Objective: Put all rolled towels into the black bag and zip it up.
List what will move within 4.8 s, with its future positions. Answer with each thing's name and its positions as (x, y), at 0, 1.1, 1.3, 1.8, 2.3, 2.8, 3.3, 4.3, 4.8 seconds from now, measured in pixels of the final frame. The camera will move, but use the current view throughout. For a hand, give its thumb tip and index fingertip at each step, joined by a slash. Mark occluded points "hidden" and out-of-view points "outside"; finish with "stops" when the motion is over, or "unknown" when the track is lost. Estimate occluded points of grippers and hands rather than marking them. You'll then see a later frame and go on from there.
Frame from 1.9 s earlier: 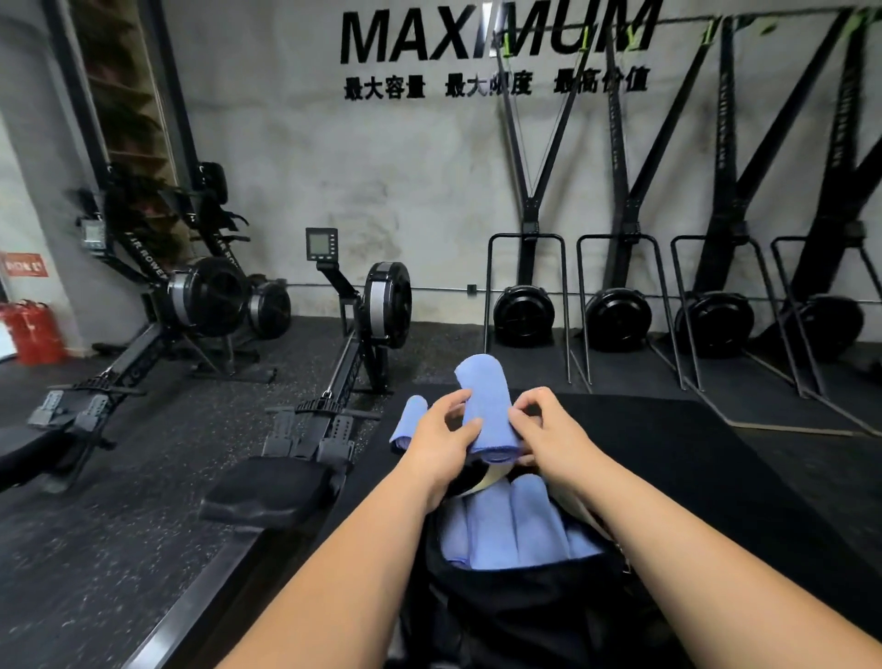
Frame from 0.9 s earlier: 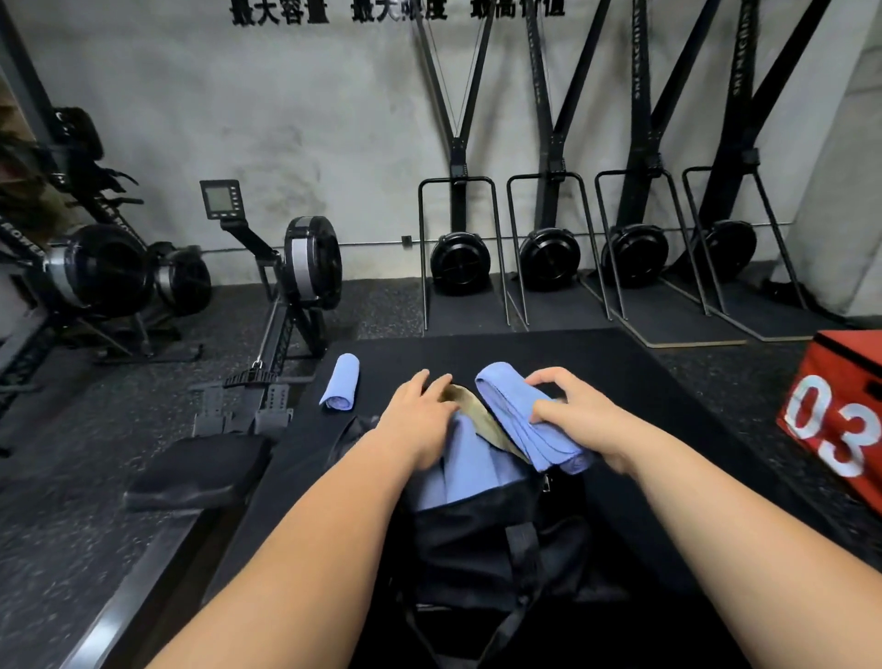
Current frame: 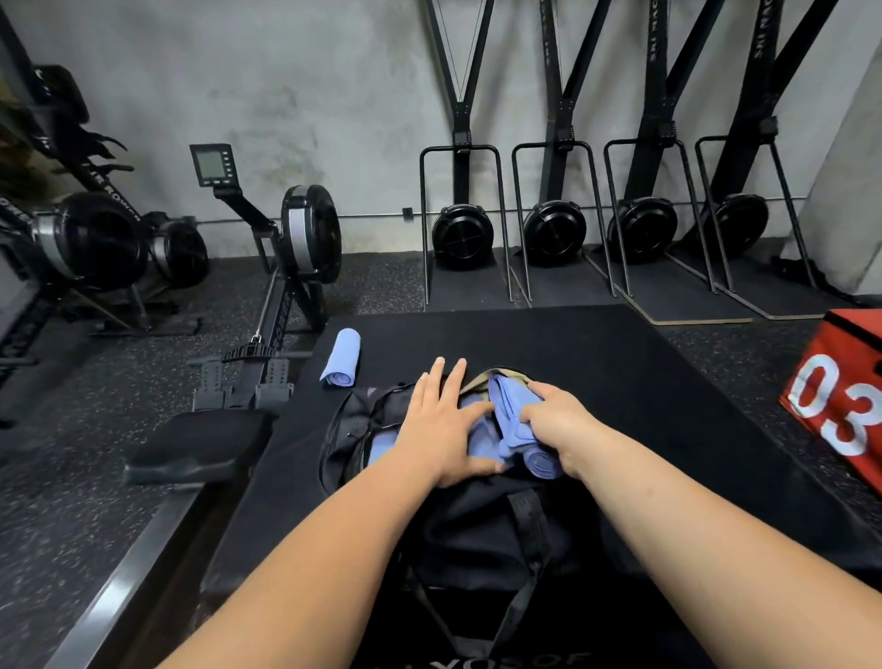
rolled blue towel: (522, 425) (505, 439) (511, 442) (506, 452) (504, 449) (496, 448) stops
rolled blue towel: (342, 357) (342, 357) (342, 357) (342, 357) (342, 357) (342, 357) (342, 357) (330, 358) (331, 338)
left hand: (502, 465)/(491, 402) (521, 474)/(507, 414) (523, 483)/(509, 428) (508, 487)/(484, 426) (487, 492)/(474, 416) (432, 404)/(414, 353) (356, 380)/(332, 348) (333, 420)/(310, 402) (309, 331)/(308, 331)
right hand: (529, 417)/(518, 392) (529, 433)/(525, 433) (524, 462)/(511, 433) (508, 470)/(521, 434) (495, 491)/(507, 424) (466, 381)/(476, 383) (370, 369)/(374, 338) (318, 388)/(326, 371) (327, 369)/(331, 345)

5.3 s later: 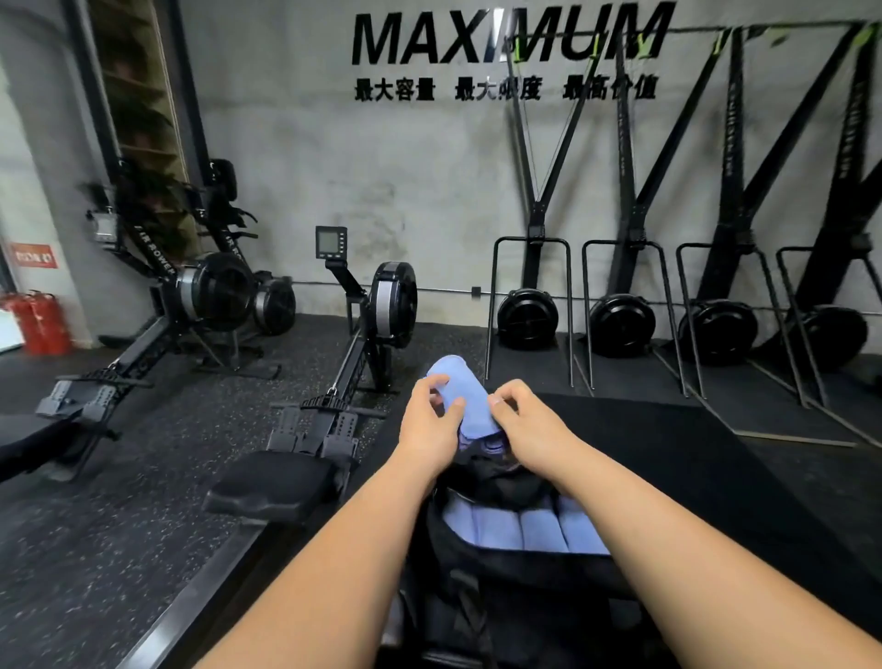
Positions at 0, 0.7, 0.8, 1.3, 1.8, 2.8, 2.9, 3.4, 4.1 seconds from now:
rolled blue towel: (467, 403) (585, 465) (593, 469) (563, 520) (530, 513) (479, 530) (480, 524) (510, 507) (535, 530)
black duffel bag: (531, 572) (533, 583) (536, 584) (541, 588) (537, 592) (529, 593) (534, 588) (533, 591) (539, 616)
left hand: (460, 405)/(451, 384) (487, 512)/(500, 517) (482, 515)/(497, 511) (475, 482)/(485, 427) (458, 519)/(484, 455) (431, 523)/(467, 455) (443, 498)/(484, 453) (465, 446)/(497, 413) (560, 445)/(596, 439)
right hand: (493, 400)/(492, 408) (597, 462)/(584, 432) (606, 465)/(588, 430) (568, 508)/(537, 484) (499, 542)/(510, 483) (457, 531)/(447, 505) (456, 528)/(450, 493) (476, 521)/(461, 505) (515, 516)/(545, 474)

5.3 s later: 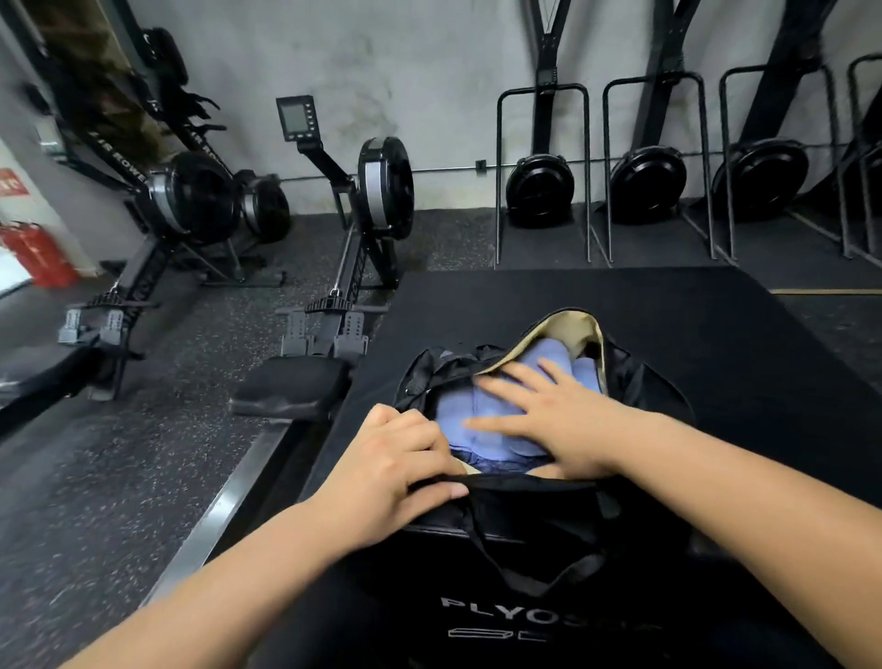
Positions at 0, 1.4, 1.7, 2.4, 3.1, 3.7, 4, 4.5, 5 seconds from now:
black duffel bag: (537, 469) (550, 415) (544, 422) (544, 428) (542, 435) stops
left hand: (465, 488)/(462, 474) (425, 327)/(396, 330) (428, 340)/(423, 318) (471, 347)/(465, 323) (704, 365)/(689, 322) (722, 359)/(711, 343) (726, 357)/(705, 349) (689, 343)/(686, 348) (621, 337)/(618, 351)
right hand: (522, 471)/(469, 413) (689, 340)/(690, 345) (675, 356)/(669, 352) (610, 369)/(609, 345) (719, 375)/(713, 349) (729, 365)/(722, 354) (727, 343)/(728, 332) (694, 369)/(690, 347) (723, 370)/(719, 354)

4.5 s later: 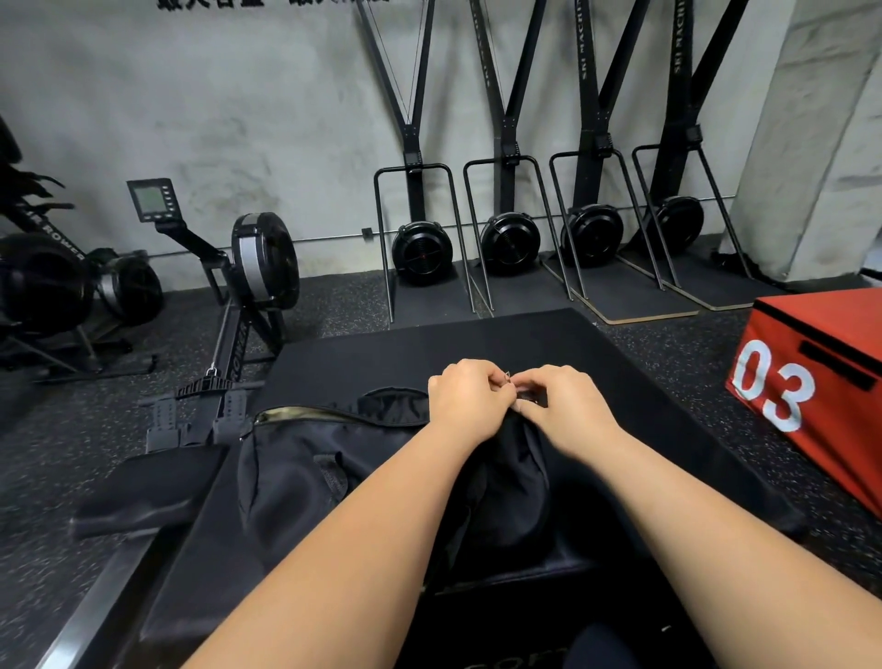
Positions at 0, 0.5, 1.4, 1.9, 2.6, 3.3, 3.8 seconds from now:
black duffel bag: (400, 490) (404, 489) (399, 491) (395, 496) (392, 491) (457, 435) (549, 351)
left hand: (506, 383)/(506, 387) (453, 385)/(453, 398) (365, 397)/(363, 410) (317, 402)/(317, 414) (280, 420)/(277, 399) (393, 339)/(393, 345) (496, 277)/(506, 277)
right hand: (514, 404)/(509, 385) (535, 401)/(532, 388) (468, 413)/(464, 399) (397, 411)/(400, 410) (410, 417)/(408, 404) (502, 362)/(504, 364) (595, 299)/(597, 303)

